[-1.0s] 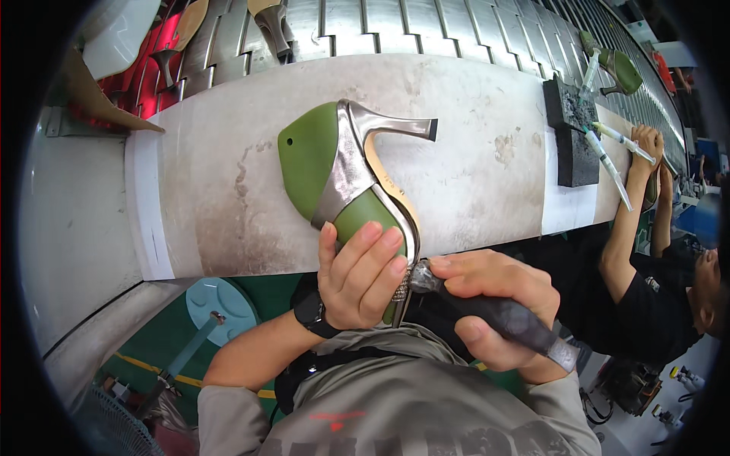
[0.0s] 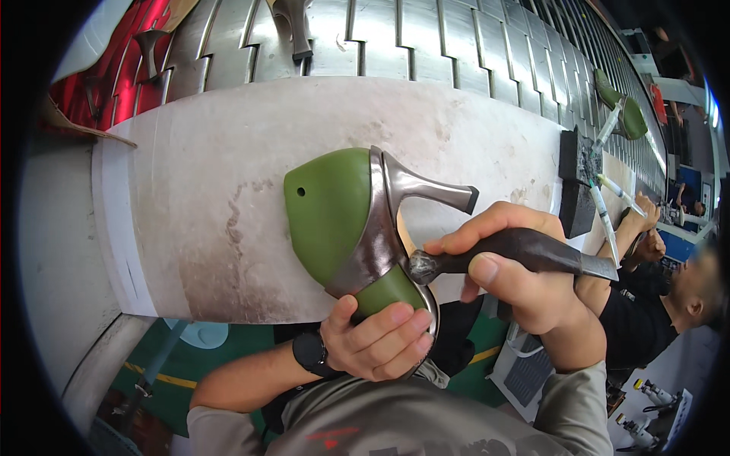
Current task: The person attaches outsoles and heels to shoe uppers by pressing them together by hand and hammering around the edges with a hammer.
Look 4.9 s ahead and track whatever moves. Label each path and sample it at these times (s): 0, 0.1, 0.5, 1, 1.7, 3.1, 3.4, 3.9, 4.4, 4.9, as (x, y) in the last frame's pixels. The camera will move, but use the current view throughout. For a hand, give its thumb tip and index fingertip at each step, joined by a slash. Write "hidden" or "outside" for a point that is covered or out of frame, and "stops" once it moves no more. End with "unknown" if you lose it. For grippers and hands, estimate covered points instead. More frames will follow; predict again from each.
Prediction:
metallic high-heeled shoe on green last: (367, 245) (368, 246) (359, 243) (362, 244) (370, 236) (351, 244) (350, 255) (350, 259) (351, 359) (518, 12)
dark cobbler's hammer: (513, 253) (512, 248) (512, 254) (500, 261) (518, 231) (558, 363) (530, 374) (502, 292) (524, 245) (524, 245)
left hand: (413, 333)/(421, 332) (413, 333)/(423, 333) (407, 322)/(413, 325) (410, 323)/(417, 327) (420, 302)/(416, 304) (413, 306)/(404, 311) (412, 311)/(402, 316) (402, 324)/(379, 323) (221, 445)/(246, 335) (303, 271)/(298, 262)
right hand: (468, 258)/(450, 244) (463, 257)/(447, 243) (432, 266)/(426, 246) (520, 218)/(482, 217) (469, 182)/(442, 196) (594, 352)/(569, 337) (558, 364)/(535, 343) (487, 263)/(498, 244) (492, 301)/(411, 287) (545, 32)/(535, 26)

